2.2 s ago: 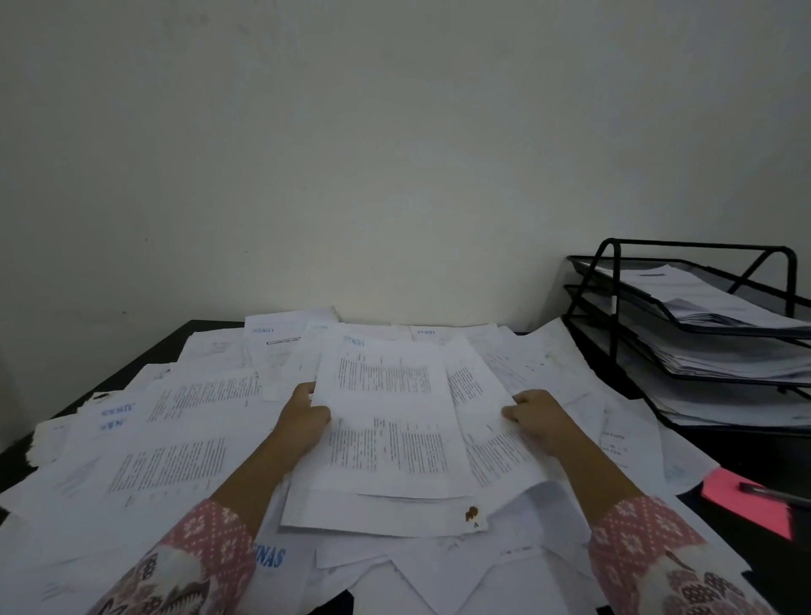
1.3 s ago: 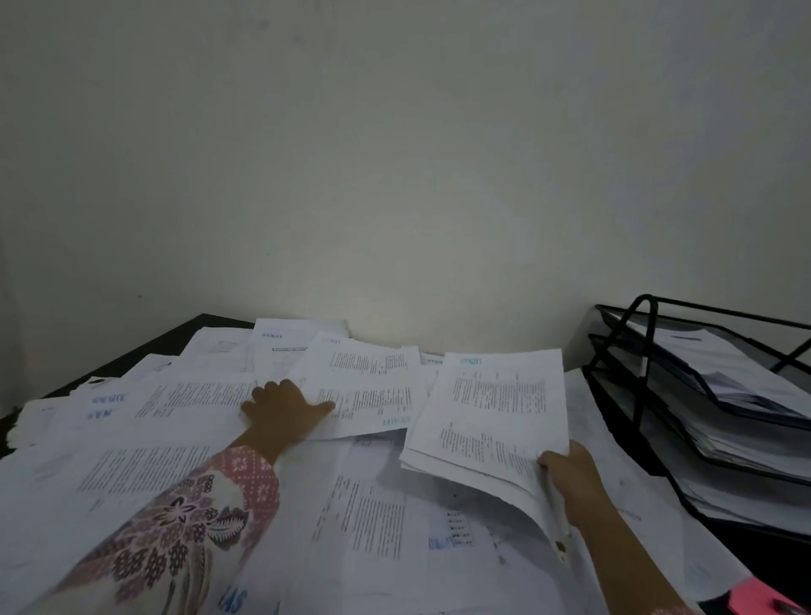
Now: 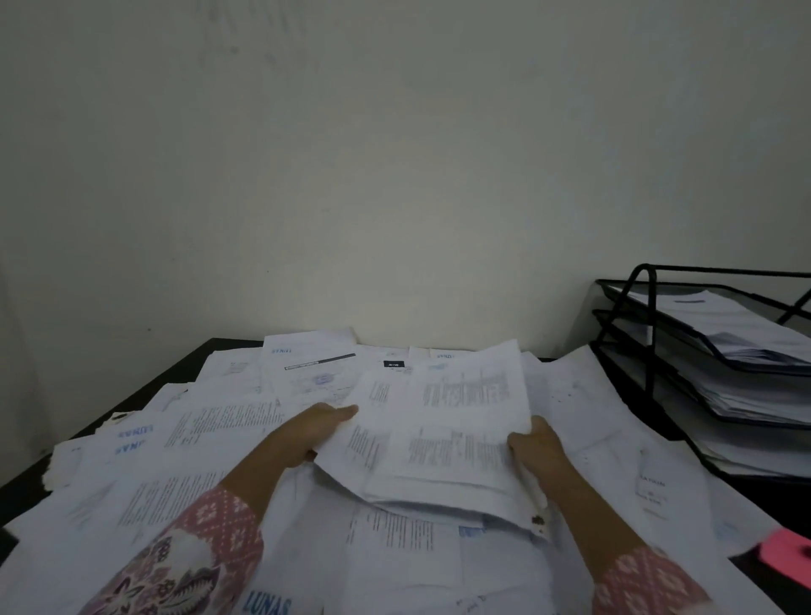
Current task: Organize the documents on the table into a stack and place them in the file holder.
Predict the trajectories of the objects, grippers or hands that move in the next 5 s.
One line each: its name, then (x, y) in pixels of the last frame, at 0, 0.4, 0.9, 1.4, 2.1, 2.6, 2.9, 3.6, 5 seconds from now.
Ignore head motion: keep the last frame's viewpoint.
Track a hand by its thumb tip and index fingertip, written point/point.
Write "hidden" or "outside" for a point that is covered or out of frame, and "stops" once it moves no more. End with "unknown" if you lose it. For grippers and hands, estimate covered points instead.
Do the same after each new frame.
stack of printed papers with a brown corner stain: (444, 434) (454, 406) (486, 338) (500, 375) (524, 386) (637, 494) (725, 484) (804, 433) hidden
left hand: (356, 407)/(352, 424) (387, 414)/(379, 382) (422, 339)/(400, 315) (435, 331)/(430, 323) (471, 342)/(458, 328) (582, 417)/(569, 390) (638, 468)/(636, 452) (722, 455)/(737, 439) (715, 419)/(696, 381)
right hand: (516, 438)/(516, 427) (496, 410)/(515, 407) (540, 355)/(555, 336) (574, 350)/(586, 331) (618, 356)/(612, 354) (742, 449)/(733, 445) outside outside unknown

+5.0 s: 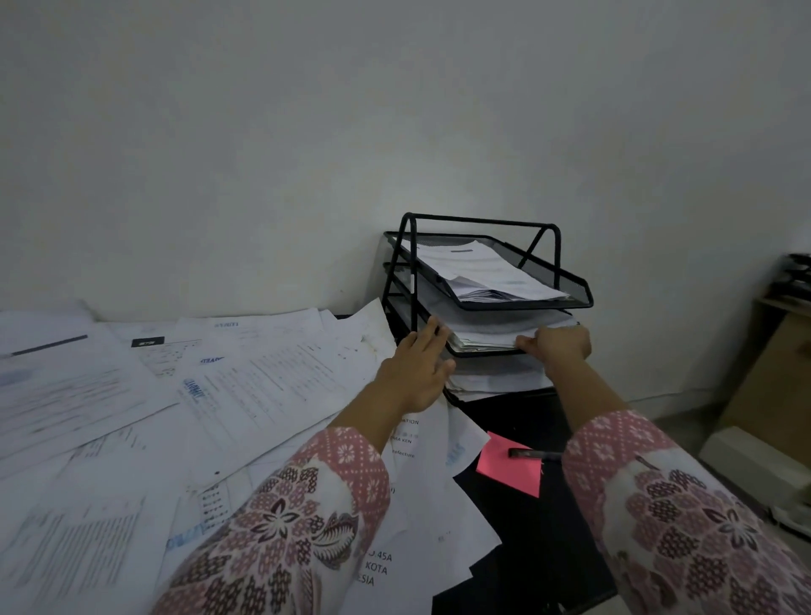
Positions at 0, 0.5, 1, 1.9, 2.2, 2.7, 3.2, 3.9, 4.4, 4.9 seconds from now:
stack of handwritten forms stamped APPROVED: (264, 399) (264, 399) (236, 406) (247, 389) (239, 411) (255, 370) (139, 432) (114, 454) (88, 385) (101, 369)
left hand: (450, 357)/(442, 324) (321, 390)/(325, 363) (209, 437)/(215, 425) (49, 406)/outside outside outside (23, 454)/(37, 452) (98, 458)/(77, 424) (42, 437)/(32, 411) (58, 420)/(52, 395)

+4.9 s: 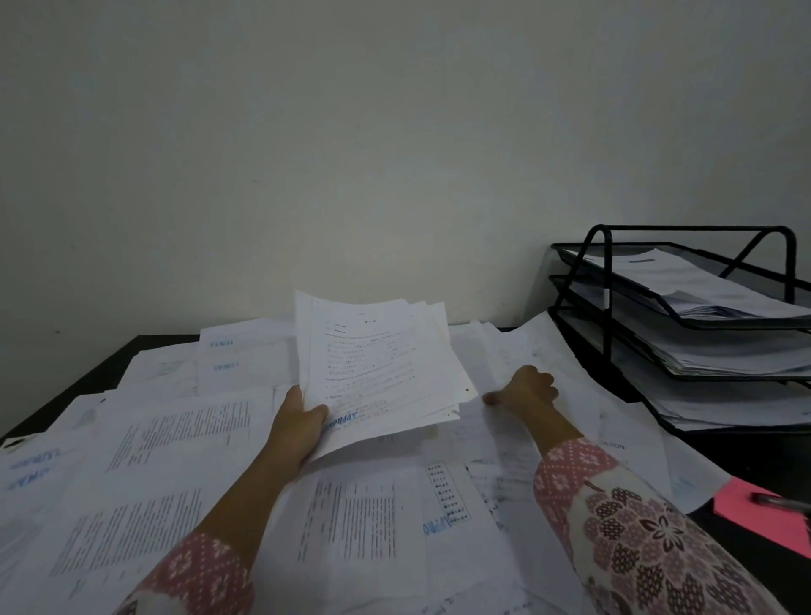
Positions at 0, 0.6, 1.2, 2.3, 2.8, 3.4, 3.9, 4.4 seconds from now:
stack of handwritten forms stamped APPROVED: (374, 370) (395, 375) (468, 367) (467, 344) (472, 353) (527, 389) (622, 502) (764, 507)
left hand: (320, 408)/(310, 387) (341, 408)/(327, 392) (399, 382)/(380, 374) (391, 302)/(379, 301) (397, 315)/(385, 316) (437, 333)/(422, 314) (532, 418)/(522, 396) (633, 476)/(636, 466)
right hand: (484, 396)/(526, 382) (549, 379)/(547, 369) (565, 357)/(557, 344) (528, 299)/(533, 283) (531, 313)/(536, 298) (595, 311)/(599, 308) (686, 441)/(674, 436) outside

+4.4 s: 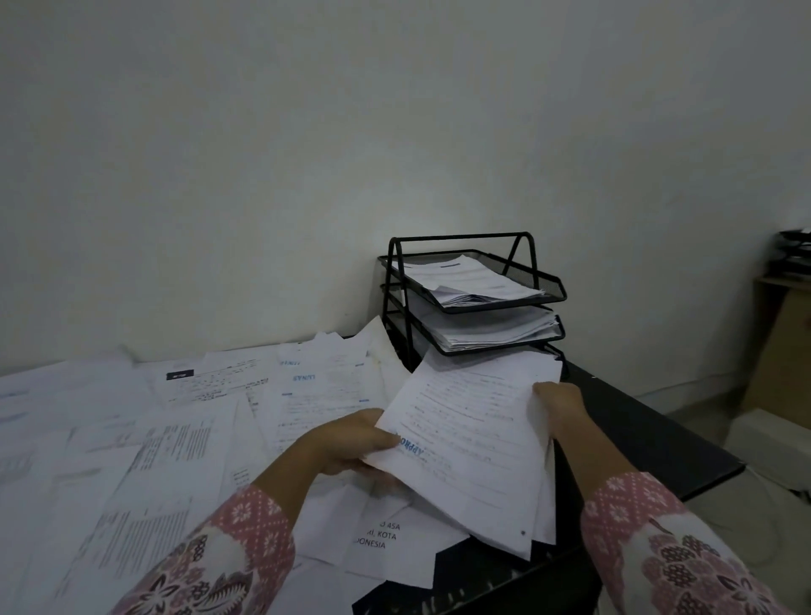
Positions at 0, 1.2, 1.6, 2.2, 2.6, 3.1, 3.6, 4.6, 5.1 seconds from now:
stack of handwritten forms stamped APPROVED: (471, 437) (488, 365) (481, 367) (478, 369) hidden hidden hidden hidden hidden
stack of printed papers stamped LUNAS: outside outside outside outside outside outside outside (119, 485) (186, 476)
left hand: (401, 438)/(409, 430) (443, 386)/(433, 374) (435, 386)/(432, 375) (217, 426)/(228, 412) outside outside outside (53, 467)/(58, 464) (101, 491)/(41, 492)
right hand: (535, 382)/(539, 383) (524, 366)/(531, 367) (500, 375)/(516, 366) (297, 405)/(300, 398) (161, 485)/(214, 452) (171, 493)/(227, 448) (148, 493)/(225, 441) (203, 456)/(219, 443) (278, 431)/(288, 421)

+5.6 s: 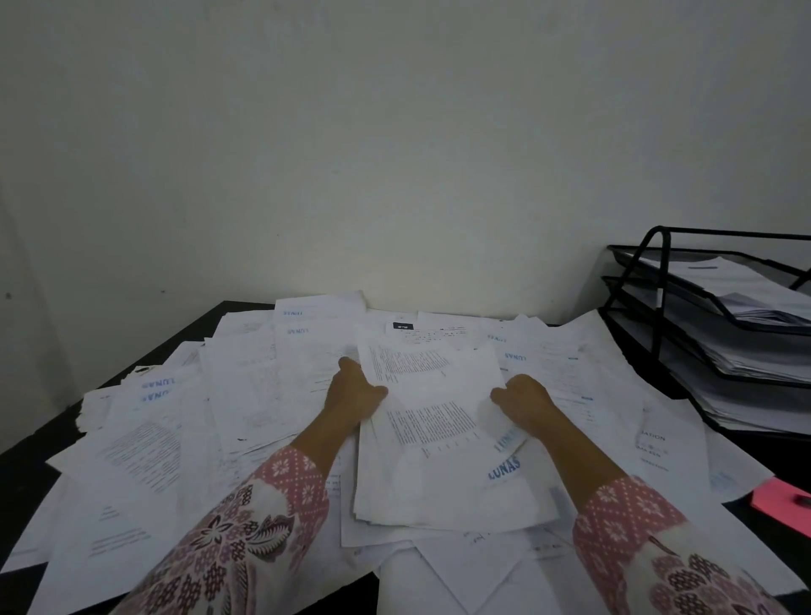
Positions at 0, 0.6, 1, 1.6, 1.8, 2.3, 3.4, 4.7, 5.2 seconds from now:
stack of printed papers stamped LUNAS: (437, 425) (436, 343) (439, 271) (450, 303) (454, 304) (517, 321) (704, 437) (806, 384) outside
left hand: (385, 385)/(358, 371) (399, 330)/(376, 301) (383, 268)/(368, 248) (396, 265)/(389, 259) (398, 271)/(389, 267) (455, 276)/(440, 264) (617, 419)/(619, 410) (686, 382)/(711, 377) (702, 363)/(701, 381)
right hand: (498, 394)/(507, 402) (498, 340)/(500, 334) (513, 287)/(518, 279) (508, 282)/(516, 269) (518, 282)/(528, 270) (590, 284)/(588, 266) outside/(806, 415) outside outside

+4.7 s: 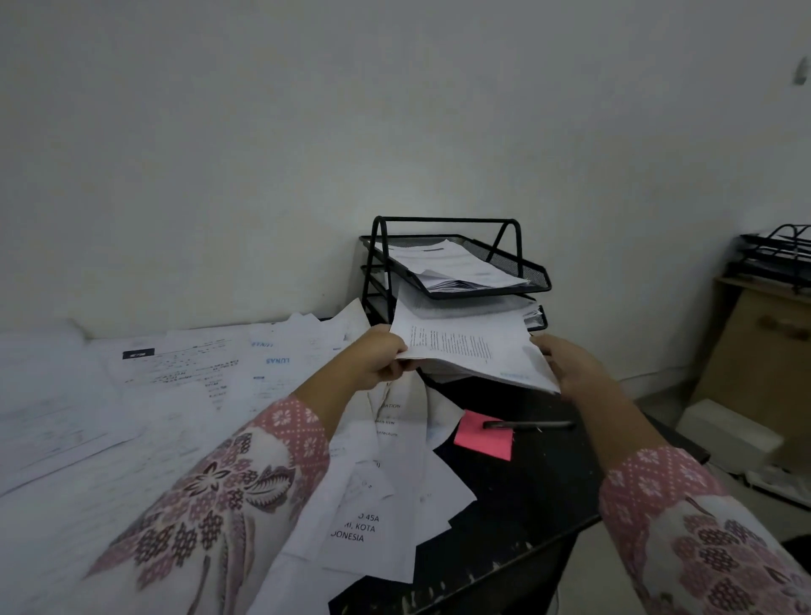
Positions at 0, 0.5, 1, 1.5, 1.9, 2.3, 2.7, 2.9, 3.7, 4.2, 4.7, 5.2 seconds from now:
stack of printed papers stamped LUNAS: (466, 337) (476, 325) (465, 315) (460, 315) (459, 312) (459, 312) hidden hidden hidden hidden hidden hidden
stack of handwritten papers with a green mark: (272, 387) (272, 387) (272, 387) (272, 387) (272, 387) (241, 418) (175, 425) (102, 468) (44, 506) (204, 451) (236, 445) (225, 389)
left hand: (394, 355)/(414, 346) (406, 336)/(412, 350) (366, 411)/(360, 394) (364, 410)/(358, 397) (273, 390)/(277, 377) (155, 421)/(138, 407) (88, 438)/(72, 434) (67, 451)/(51, 448) (30, 438)/(22, 491) (137, 443)/(154, 431) (204, 428)/(200, 418) (211, 406)/(186, 391)
right hand: (525, 339)/(524, 349) (510, 351)/(513, 347) (499, 318)/(506, 318) (480, 318)/(488, 308) (344, 376)/(362, 385) (321, 420)/(349, 407) (317, 405)/(321, 396) (268, 422)/(266, 418) (189, 463)/(231, 425) (339, 407)/(341, 416) (336, 408)/(374, 389) (330, 369)/(332, 341)

